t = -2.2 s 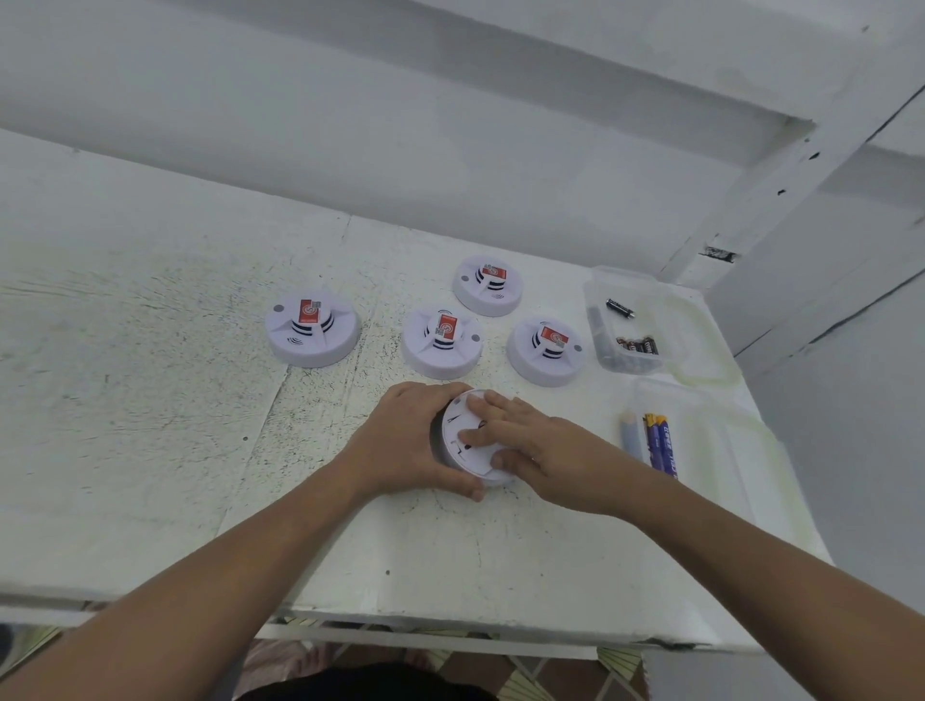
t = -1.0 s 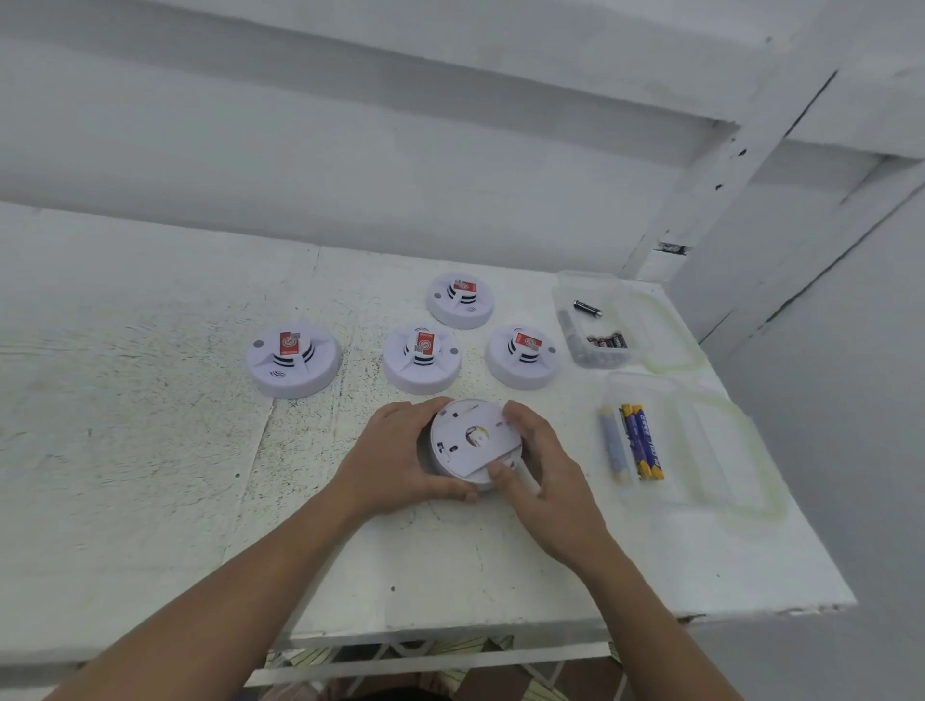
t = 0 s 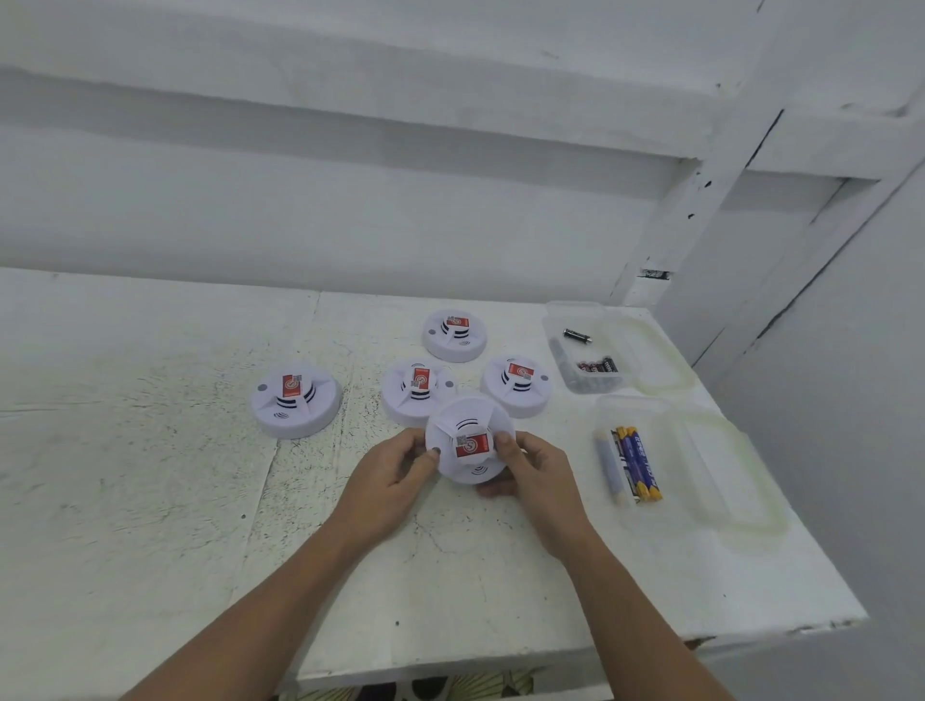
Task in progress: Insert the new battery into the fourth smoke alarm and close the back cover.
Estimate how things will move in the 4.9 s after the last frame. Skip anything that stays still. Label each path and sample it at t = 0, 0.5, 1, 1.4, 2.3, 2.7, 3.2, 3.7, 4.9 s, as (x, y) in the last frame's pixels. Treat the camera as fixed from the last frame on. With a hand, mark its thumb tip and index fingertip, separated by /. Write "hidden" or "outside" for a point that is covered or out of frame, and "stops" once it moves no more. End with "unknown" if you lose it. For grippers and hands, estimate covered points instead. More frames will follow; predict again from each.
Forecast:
left hand: (437, 449)/(449, 449) (435, 453)/(444, 456) (438, 453)/(445, 458) (437, 455)/(446, 457) (444, 463)/(448, 455) (444, 466)/(447, 456) (441, 458)/(433, 402) (434, 465)/(434, 410) (433, 470)/(436, 414)
right hand: (498, 431)/(480, 437) (502, 439)/(485, 449) (503, 442)/(486, 454) (502, 443)/(486, 455) (503, 442)/(485, 455) (504, 443)/(485, 456) (495, 453)/(503, 410) (481, 479)/(493, 415) (479, 485)/(492, 421)

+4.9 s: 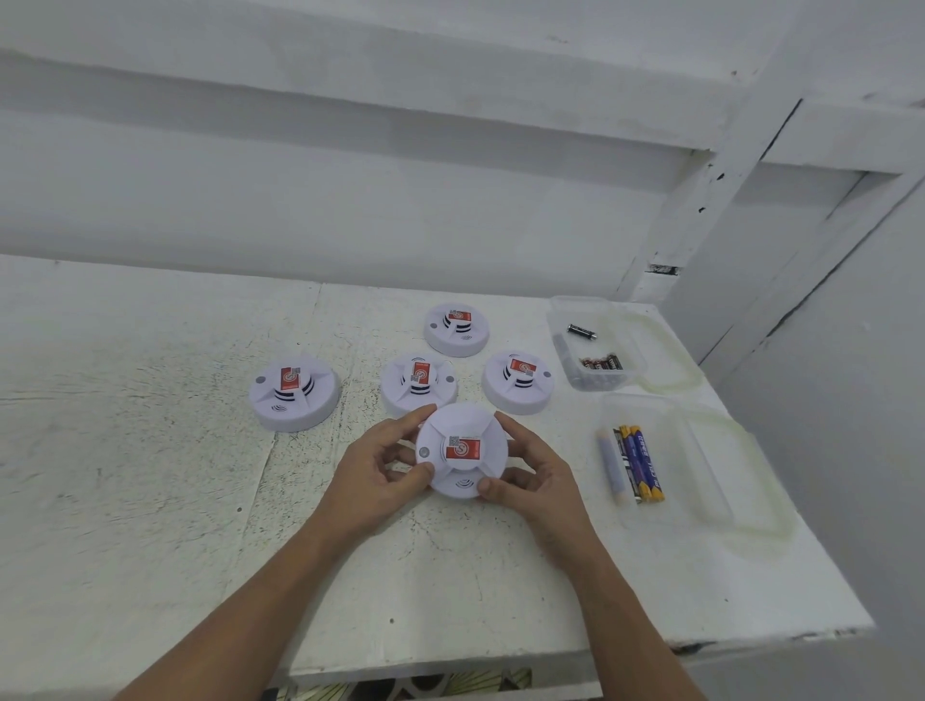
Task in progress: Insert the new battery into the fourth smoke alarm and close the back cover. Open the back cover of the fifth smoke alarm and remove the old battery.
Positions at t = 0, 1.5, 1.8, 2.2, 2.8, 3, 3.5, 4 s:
white round smoke alarm: (461, 449) (354, 319) stops
white round smoke alarm: (457, 328) (457, 328) (457, 328) (457, 328) (457, 328) (457, 328) (461, 317) (471, 313)
left hand: (431, 467)/(435, 409) (329, 328)/(331, 290) (328, 318)/(330, 290) (331, 317)/(324, 304) (410, 287)/(410, 274) (455, 309)/(436, 297) (454, 295)/(445, 304) (455, 290)/(444, 285)
right hand: (477, 482)/(491, 417) (359, 338)/(371, 294) (358, 337)/(370, 298) (365, 332)/(382, 310) (445, 284)/(452, 281) (483, 307)/(498, 304) (478, 302)/(483, 301) (494, 288)/(502, 287)

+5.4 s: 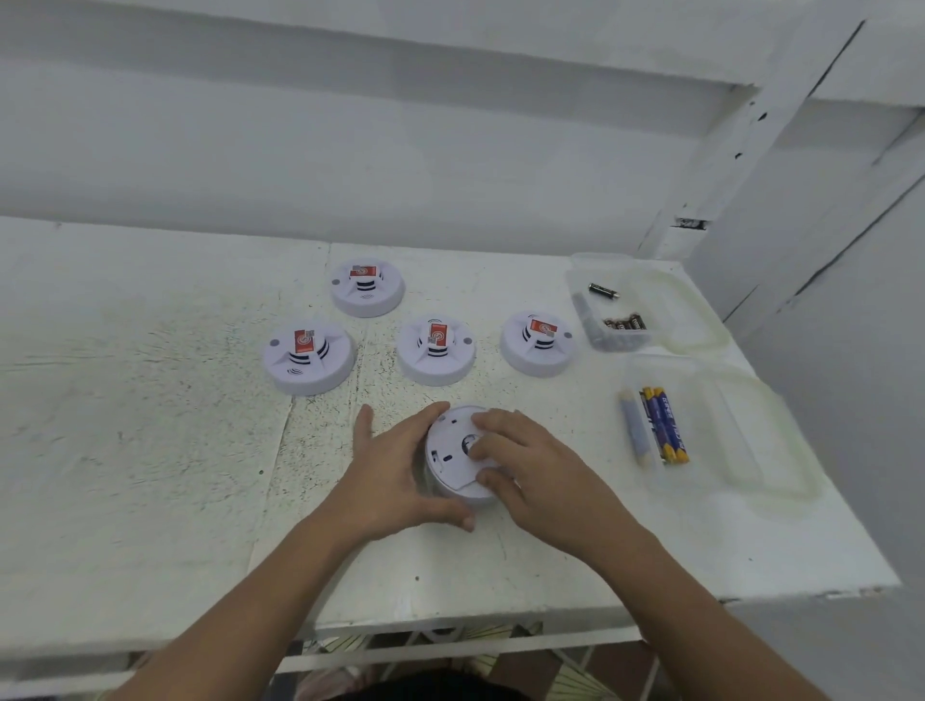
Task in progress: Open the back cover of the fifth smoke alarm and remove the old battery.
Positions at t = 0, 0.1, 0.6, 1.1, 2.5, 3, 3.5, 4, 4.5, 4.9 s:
white round smoke alarm: (465, 454) (465, 455) (479, 454) (491, 451) (492, 448) (491, 450) (491, 449) (483, 450) (480, 453) (473, 454)
white plastic back cover: (470, 447) (469, 447) (480, 450) (489, 448) (498, 445) (500, 446) (544, 406) (555, 414) (551, 417) (566, 436)
left hand: (487, 530)/(464, 407) (492, 534)/(464, 406) (504, 507)/(482, 409) (515, 504)/(504, 410) (510, 496)/(502, 408) (516, 494)/(509, 409) (511, 507)/(490, 405) (507, 510)/(462, 397) (506, 505)/(462, 388) (502, 493)/(473, 406)
right hand: (484, 470)/(476, 456) (484, 472)/(475, 456) (485, 469)/(462, 405) (522, 484)/(479, 417) (507, 473)/(480, 417) (499, 473)/(505, 424) (521, 418)/(546, 372) (545, 417)/(556, 386) (539, 413)/(549, 387) (470, 416)/(463, 417)

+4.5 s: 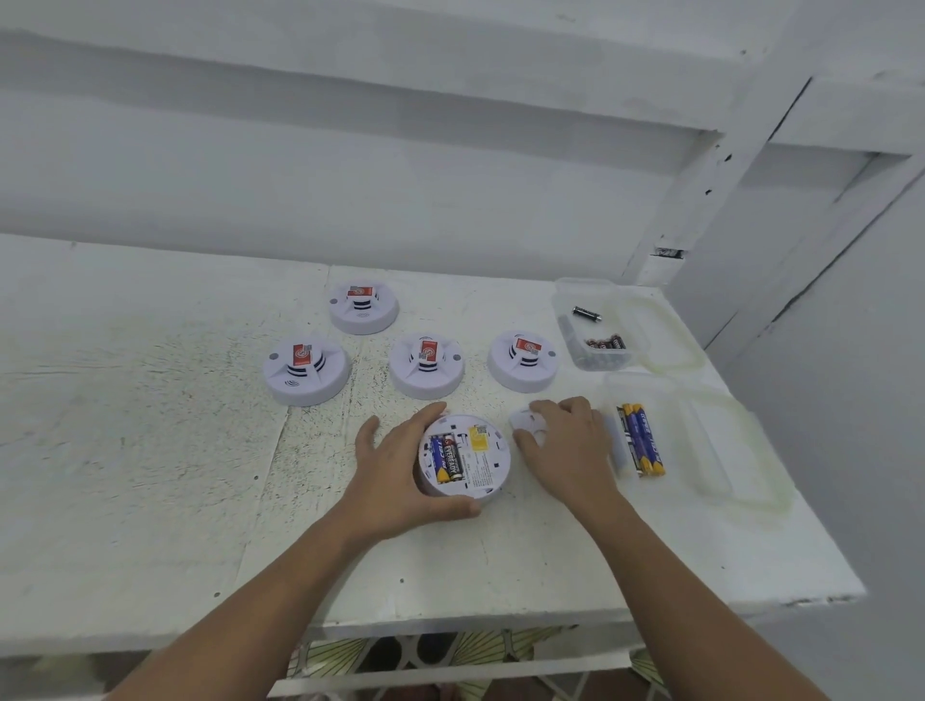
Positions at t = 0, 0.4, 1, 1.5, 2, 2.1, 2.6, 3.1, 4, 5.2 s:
black battery: (452, 455) (452, 455) (450, 459) (456, 443) (649, 388) (656, 400) hidden hidden (643, 423) (643, 423)
left hand: (486, 507)/(448, 400) (483, 497)/(458, 416) (477, 497)/(446, 416) stops
right hand: (521, 425)/(532, 401) (455, 425)/(449, 427) (447, 417)/(449, 427) (454, 430)/(463, 419) (648, 392)/(649, 375) (664, 398)/(657, 380) (665, 411)/(653, 413) (667, 410)/(656, 412) (459, 453)/(449, 454) (436, 469)/(455, 478)

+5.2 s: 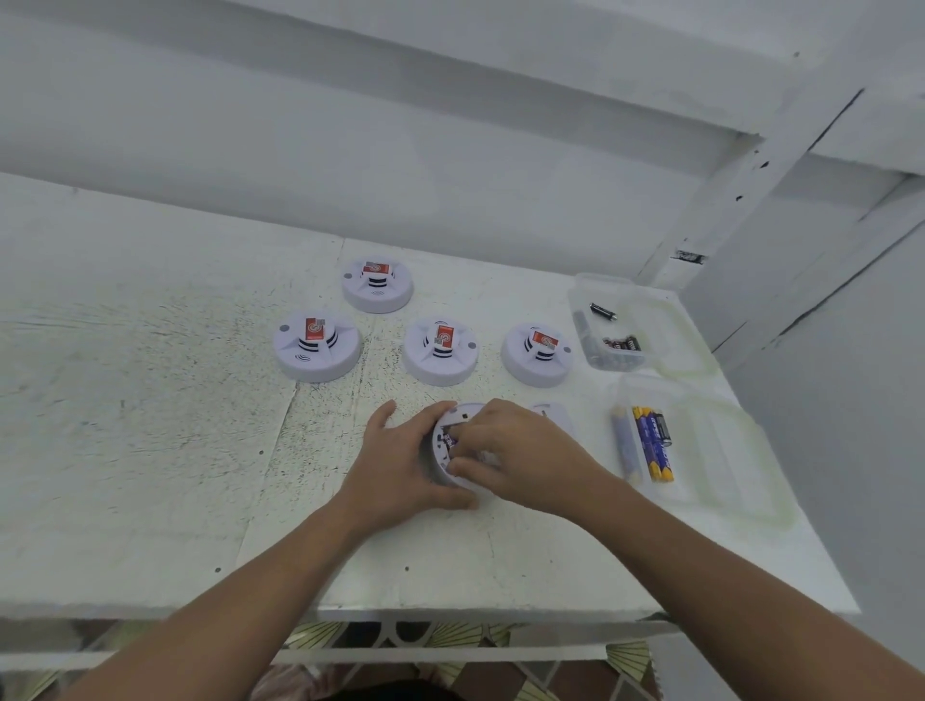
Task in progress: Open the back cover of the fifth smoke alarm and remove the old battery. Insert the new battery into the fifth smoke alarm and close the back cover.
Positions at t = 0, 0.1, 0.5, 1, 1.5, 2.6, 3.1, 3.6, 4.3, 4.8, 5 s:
white round smoke alarm: (468, 445) (468, 446) (474, 448) (481, 448) (482, 448) (498, 426) (505, 416) (507, 413) (501, 413) stops
blue and yellow battery: (451, 444) (450, 442) (471, 440) (662, 401) hidden hidden hidden hidden hidden hidden hidden
black battery: hidden hidden hidden hidden hidden hidden hidden hidden (512, 385) (490, 415) (486, 426)
left hand: (489, 501)/(464, 404) (488, 502)/(463, 403) (496, 504)/(469, 402) (494, 505)/(461, 397) (495, 506)/(465, 400) (515, 474)/(480, 385) (527, 464)/(483, 376) (527, 461)/(493, 381) (527, 460)/(487, 377) (508, 453)/(486, 382) (491, 446)/(479, 375)
right hand: (451, 459)/(469, 470) (458, 452)/(471, 465) (489, 450)/(475, 430) (671, 415)/(659, 387) (671, 460)/(666, 447) (679, 363)/(672, 368) (645, 327)/(635, 332) (633, 329)/(626, 328) (520, 377)/(525, 372) (495, 419)/(498, 414) (489, 434)/(491, 427)

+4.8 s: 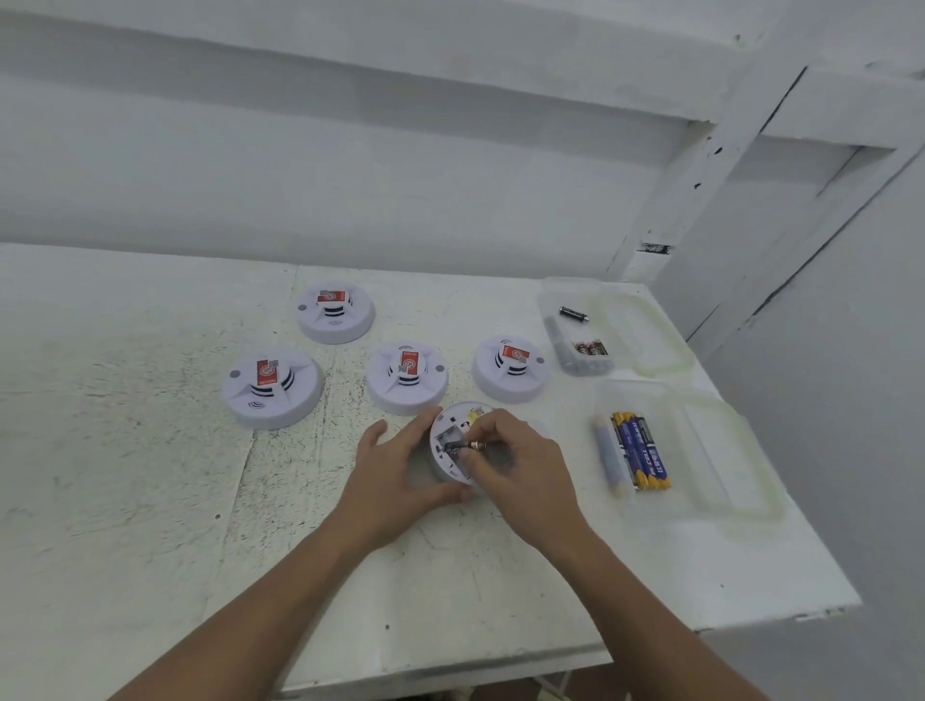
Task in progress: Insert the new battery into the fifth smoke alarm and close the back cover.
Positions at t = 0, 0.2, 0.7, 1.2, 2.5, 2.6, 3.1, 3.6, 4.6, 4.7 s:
black battery: (572, 314) (572, 314) (572, 314) (572, 314) hidden hidden hidden hidden (482, 418) (473, 424)
left hand: (484, 487)/(455, 410) (466, 479)/(447, 403) unknown
right hand: (467, 451)/(469, 446) (462, 469)/(463, 459) (475, 469)/(465, 457) (472, 466)/(459, 455) (531, 327)/(528, 339) (572, 304)/(558, 309) (579, 309)/(571, 316) (590, 316)/(578, 315) (474, 424)/(475, 394) (467, 432)/(465, 405)

